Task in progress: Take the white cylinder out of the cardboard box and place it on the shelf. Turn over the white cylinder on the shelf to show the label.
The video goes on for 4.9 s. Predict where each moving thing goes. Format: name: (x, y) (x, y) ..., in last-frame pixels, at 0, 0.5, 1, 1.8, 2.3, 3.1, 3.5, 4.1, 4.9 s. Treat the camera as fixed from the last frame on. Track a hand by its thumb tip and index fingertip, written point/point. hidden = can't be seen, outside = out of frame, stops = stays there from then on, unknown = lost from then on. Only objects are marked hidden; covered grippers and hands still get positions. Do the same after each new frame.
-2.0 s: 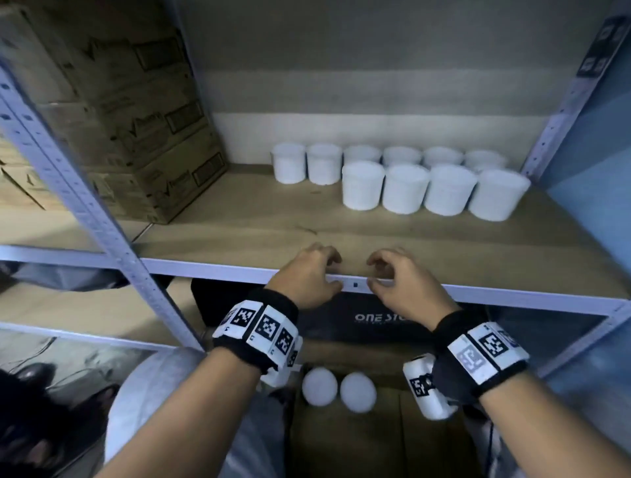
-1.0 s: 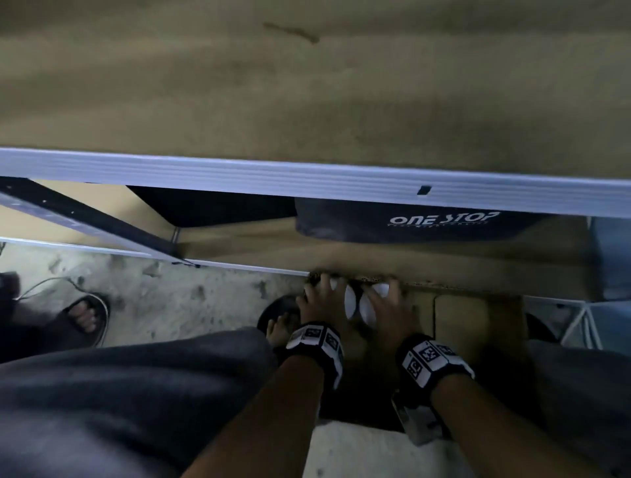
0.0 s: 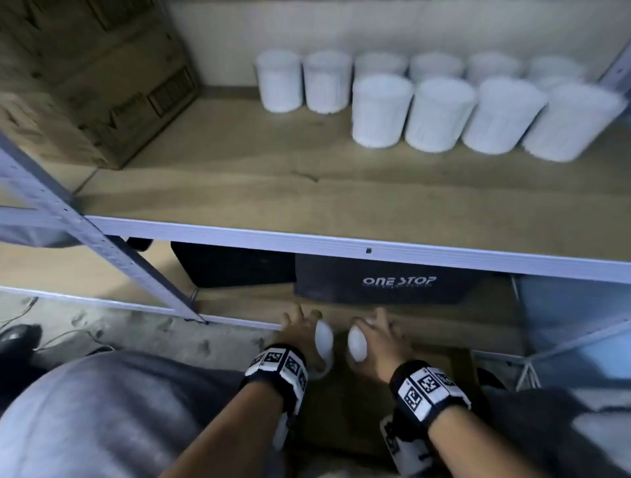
white cylinder tub: (320, 345) (272, 302) (256, 204) (273, 191) (269, 138) (279, 104) (266, 103) stops
white cylinder tub: (361, 346) (356, 307) (349, 196) (337, 190) (318, 135) (317, 103) (330, 102) stops
left hand: (322, 369)/(317, 315) (277, 327)/(284, 234) (271, 220)/(255, 147) (254, 191)/(270, 174) (249, 130)/(264, 121) (279, 101)/(280, 84) (366, 70)/(361, 48) (544, 62)/(533, 39) (539, 101)/(523, 83)
right hand: (352, 365)/(349, 325) (342, 331)/(330, 251) (328, 211)/(331, 144) (348, 188)/(336, 171) (327, 122)/(318, 116) (322, 92)/(321, 84) (431, 65)/(428, 60) outside (570, 102)/(580, 93)

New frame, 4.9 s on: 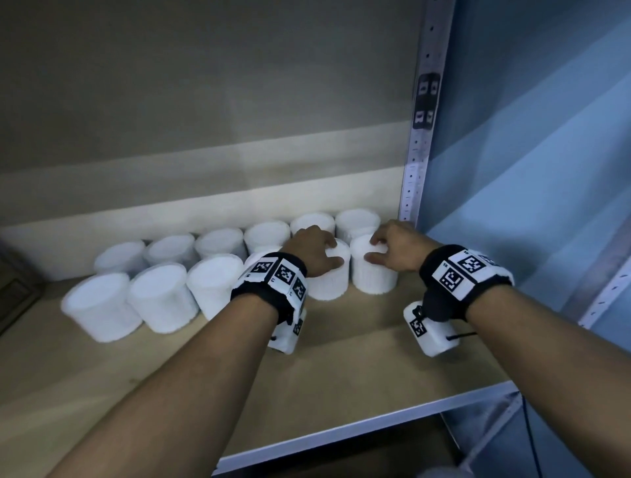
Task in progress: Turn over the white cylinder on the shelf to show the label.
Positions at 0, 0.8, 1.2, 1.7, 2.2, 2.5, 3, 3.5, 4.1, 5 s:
left hand: (341, 260)/(331, 242) (341, 260)/(333, 243) (341, 260)/(334, 242) (342, 261)/(334, 244) (342, 261)/(334, 244) (343, 260)/(335, 244) (321, 268)/(338, 251) (350, 257)/(331, 241) (336, 250)/(341, 238) (339, 253)/(322, 236)
right hand: (363, 257)/(372, 242) (364, 255)/(377, 241) (380, 246)/(367, 236) (372, 256)/(368, 239) (363, 251)/(380, 237) (369, 254)/(369, 237) stops

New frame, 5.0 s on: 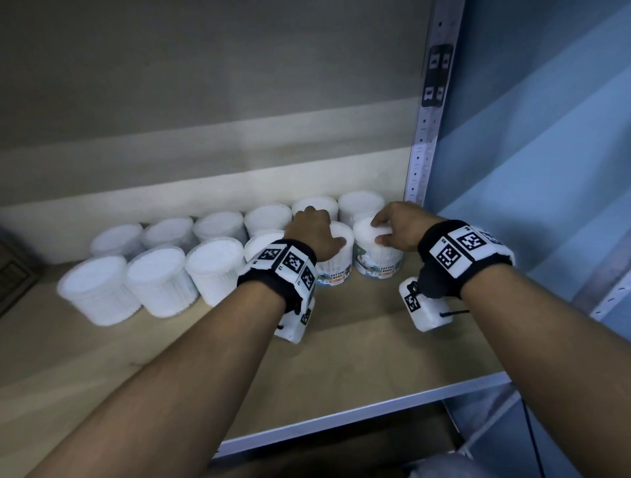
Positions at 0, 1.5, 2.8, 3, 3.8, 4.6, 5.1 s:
white cylinder tub: (216, 269) (216, 269) (219, 276) (221, 276) (224, 276) stops
white cylinder tub: (261, 245) (261, 245) (275, 267) stops
white cylinder tub: (333, 256) (372, 353) (339, 357) stops
white cylinder tub: (378, 249) (428, 326) hidden hidden hidden hidden hidden
left hand: (342, 237)/(325, 220) (387, 329)/(369, 300) (213, 257)/(209, 237) (220, 261)/(217, 241) (223, 263)/(218, 243) stops
right hand: (374, 241)/(372, 223) (431, 323)/(420, 292) (251, 258)/(268, 234) (252, 258)/(269, 236) (245, 256)/(265, 234) (250, 257)/(269, 231) (259, 249)/(274, 231)

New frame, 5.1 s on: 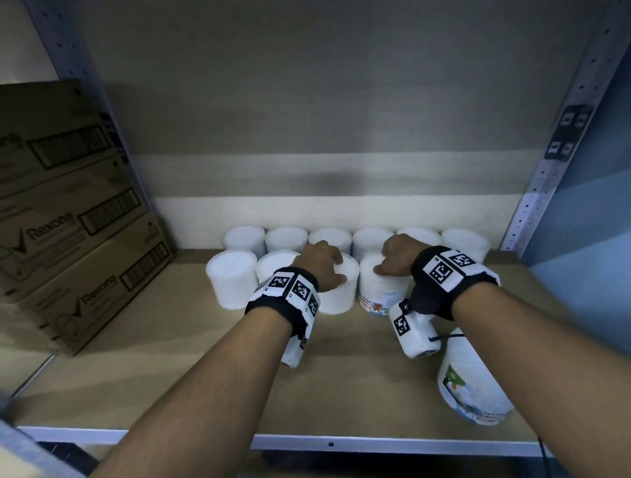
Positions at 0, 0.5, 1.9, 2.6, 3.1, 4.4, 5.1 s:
white cylinder tub: (337, 286) (337, 286) (335, 287) (337, 285) (340, 284) (338, 282) (331, 359)
white cylinder tub: (382, 286) (382, 286) (382, 287) (382, 286) (381, 285) (381, 285) (402, 379)
left hand: (344, 276)/(338, 258) (344, 276)/(338, 259) (325, 272)/(349, 259) (335, 273)/(346, 256) (350, 269)/(331, 253) (344, 272)/(341, 252) (344, 347)/(341, 313)
right hand: (376, 268)/(386, 254) (382, 275)/(382, 252) (377, 276)/(378, 252) (377, 279)/(378, 255) (377, 278)/(377, 255) (376, 282)/(376, 258) (386, 358)/(383, 318)

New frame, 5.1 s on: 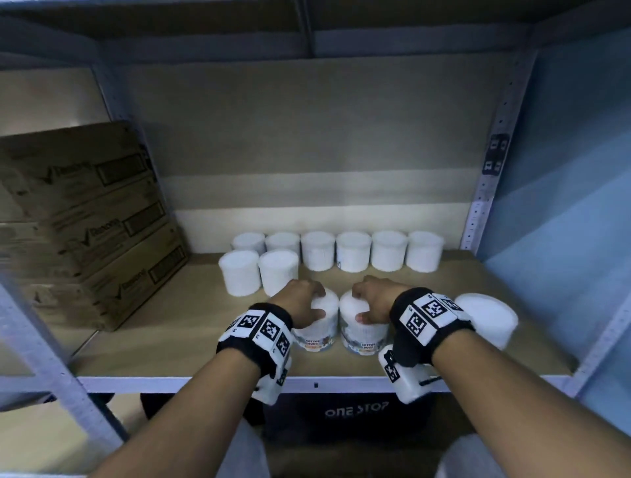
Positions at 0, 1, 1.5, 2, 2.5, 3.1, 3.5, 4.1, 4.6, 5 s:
white cylinder tub: (363, 323) (338, 322) stops
left hand: (324, 309)/(323, 288) (272, 278)/(271, 261) (242, 252)/(238, 240) (249, 260)/(243, 248) (250, 263)/(244, 252) stops
right hand: (355, 316)/(355, 291) (310, 269)/(310, 259) (274, 255)/(281, 248) (267, 269)/(277, 250) (283, 261)/(269, 250) (283, 262)/(267, 253) (265, 268)/(275, 250) (268, 263)/(279, 248) (275, 264)/(276, 249) (282, 265)/(273, 251)

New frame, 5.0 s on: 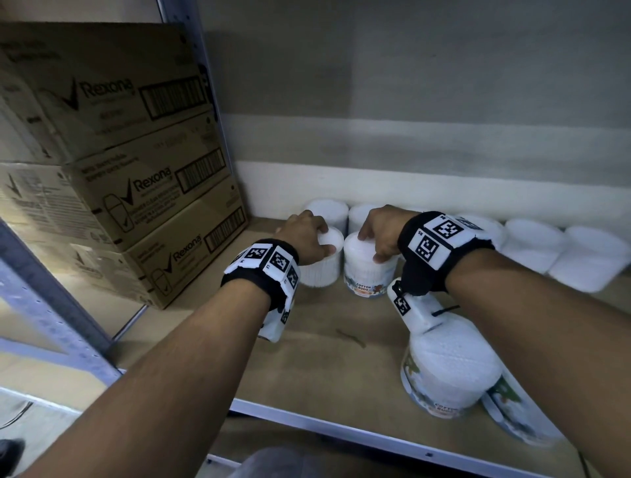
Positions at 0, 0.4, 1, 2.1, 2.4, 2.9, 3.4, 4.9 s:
white cylinder tub: (321, 258) (321, 258) (323, 258) (327, 257) (323, 257) (325, 257) (321, 256) (299, 348)
white cylinder tub: (369, 265) (368, 264) (368, 265) (367, 265) (366, 265) (366, 266) (366, 266) (368, 354)
left hand: (333, 248)/(324, 230) (333, 247)/(325, 230) (327, 233)/(323, 216) (338, 238)/(317, 224) (326, 243)/(328, 222) (338, 240)/(319, 225) (329, 245)/(330, 225) (313, 329)/(313, 301)
right hand: (378, 255)/(363, 232) (372, 267)/(361, 237) (370, 273)/(362, 241) (371, 270)/(362, 239) (371, 270)/(363, 238) (370, 265)/(364, 237) (367, 271)/(361, 241) (377, 352)/(362, 311)

